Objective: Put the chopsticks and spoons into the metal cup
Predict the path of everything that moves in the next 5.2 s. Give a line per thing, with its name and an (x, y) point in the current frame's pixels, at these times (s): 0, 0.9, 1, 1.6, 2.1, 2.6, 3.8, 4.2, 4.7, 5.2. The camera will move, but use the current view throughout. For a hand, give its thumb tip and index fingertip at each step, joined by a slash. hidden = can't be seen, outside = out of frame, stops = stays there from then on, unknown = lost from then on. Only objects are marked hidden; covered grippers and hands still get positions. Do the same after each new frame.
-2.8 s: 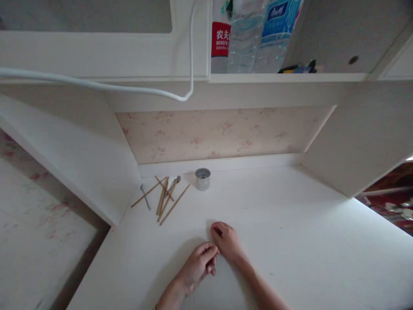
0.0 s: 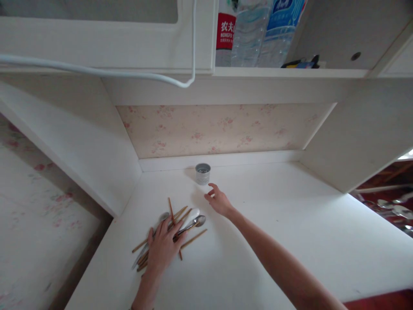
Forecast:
metal cup: (203, 174) (219, 200) (222, 206) (225, 216) stops
dark wooden chopstick: (176, 229) (174, 230) (174, 230) (174, 230) (193, 193) (224, 190) (222, 197) stops
wooden chopstick: (185, 245) (178, 251) (178, 251) (178, 251) (178, 251) (178, 251) (178, 251) (176, 252) (202, 240) (253, 183)
left hand: (183, 233)/(182, 222) (174, 230)/(174, 226) (176, 231)/(176, 226) (176, 223)/(176, 218) (196, 198)/(193, 192) (226, 190)/(224, 190) (200, 263)/(203, 265) (200, 263)/(203, 266) (203, 266)/(206, 269) (209, 264)/(207, 256)
right hand: (207, 195)/(208, 185) (224, 207)/(223, 205) (228, 215)/(226, 212) (236, 230)/(233, 220) (253, 241)/(249, 234) (249, 241)/(246, 237) (197, 258)/(191, 248) (193, 255)/(191, 248) (209, 237)/(205, 236) (256, 181)/(263, 170)

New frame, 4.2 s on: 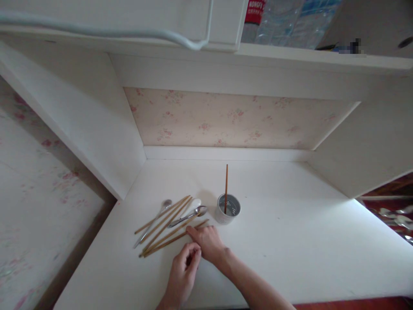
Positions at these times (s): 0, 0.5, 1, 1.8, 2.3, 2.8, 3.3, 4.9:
metal cup: (227, 208) (227, 208) (227, 208) (228, 213) (229, 215) stops
dark wooden chopstick: (226, 189) (226, 189) (226, 189) (226, 189) (234, 198) (231, 197) (231, 197) (236, 200)
wooden chopstick: (177, 238) (205, 229) (262, 179) (241, 193) (238, 195) (235, 196) (233, 198) (238, 200)
wooden chopstick: (172, 233) (172, 233) (172, 233) (172, 233) (172, 233) (172, 233) (172, 233) (197, 199)
left hand: (201, 250)/(203, 253) (203, 253)/(205, 256) (209, 252)/(208, 244) unknown
right hand: (193, 241)/(192, 236) (212, 227)/(208, 225) (266, 177)/(274, 166) (240, 195)/(236, 191) (239, 192)/(233, 193) (236, 192)/(230, 196) (234, 197)/(229, 199) (226, 231)/(233, 208)

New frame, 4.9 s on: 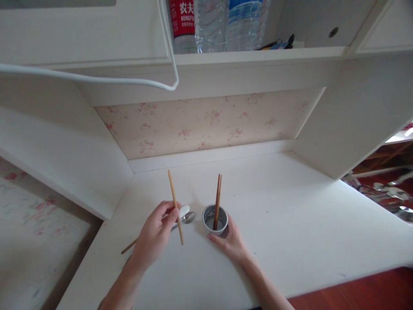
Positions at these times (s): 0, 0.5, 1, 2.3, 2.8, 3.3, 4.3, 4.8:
wooden chopstick: (176, 208) (208, 192) (212, 199) (210, 204) stops
wooden chopstick: (146, 232) (146, 232) (146, 232) (146, 232) (146, 232) (146, 229) (159, 221) (181, 203)
left hand: (178, 211)/(180, 207) (210, 190)/(211, 190) (215, 198)/(217, 201) (221, 239)/(216, 214) unknown

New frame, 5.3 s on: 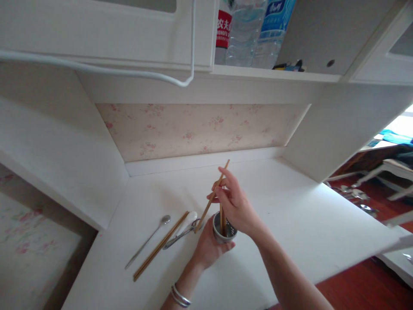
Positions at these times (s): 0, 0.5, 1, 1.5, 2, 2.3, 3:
wooden chopstick: (212, 195) (233, 202) (226, 210) (230, 213) stops
wooden chopstick: (161, 244) (161, 244) (161, 244) (161, 244) (162, 242) (160, 242) (163, 219)
left hand: (234, 244)/(226, 219) (235, 246)/(226, 217) (236, 246)/(225, 216) (239, 244)/(229, 217) (184, 226)/(185, 226) (170, 233)/(169, 239) (173, 213)/(174, 215)
right hand: (218, 189)/(217, 169) (235, 194)/(231, 188) (228, 203)/(223, 197) (226, 242)/(230, 209) (225, 247)/(225, 220) stops

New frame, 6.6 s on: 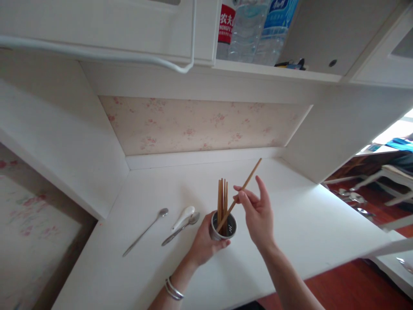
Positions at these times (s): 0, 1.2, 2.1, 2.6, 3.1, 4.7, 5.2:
wooden chopstick: (239, 195) (226, 208) stops
long thin metal spoon: (146, 231) (146, 231) (149, 225) (218, 203) (223, 214) (220, 213) (220, 213)
large metal spoon: (181, 228) (181, 228) (181, 228) (181, 228) (181, 228) (181, 229) (169, 240)
left hand: (231, 243)/(221, 212) (233, 243)/(223, 211) (157, 218)/(158, 223) (208, 195)/(207, 196) (221, 210)/(218, 208) unknown
right hand: (241, 194)/(251, 178) (221, 239)/(229, 207) (223, 241)/(225, 215) (223, 241)/(226, 215) (223, 239)/(226, 215) (187, 230)/(185, 230) (181, 244)/(173, 240)

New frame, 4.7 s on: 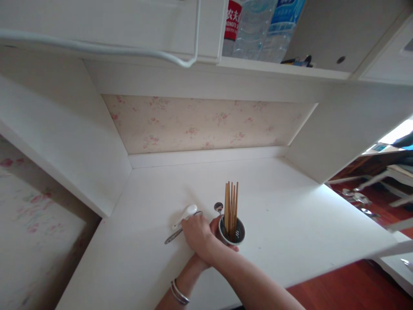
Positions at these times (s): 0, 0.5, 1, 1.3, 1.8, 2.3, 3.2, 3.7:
metal cup: hidden hidden (230, 232) (229, 231) (232, 232) (230, 219) stops
large metal spoon: (184, 227) (172, 238) (248, 213) (240, 216) (242, 208) stops
white ceramic spoon: (187, 214) (187, 214) (187, 214) (187, 214) (187, 214) (188, 212) (215, 195) (226, 214)
right hand: (190, 228)/(188, 228) (184, 242)/(177, 238) (246, 220)/(253, 217) (242, 216)/(244, 217) (230, 242)/(242, 213) (224, 229)/(229, 208) (225, 226)/(228, 204) (223, 225)/(228, 205)

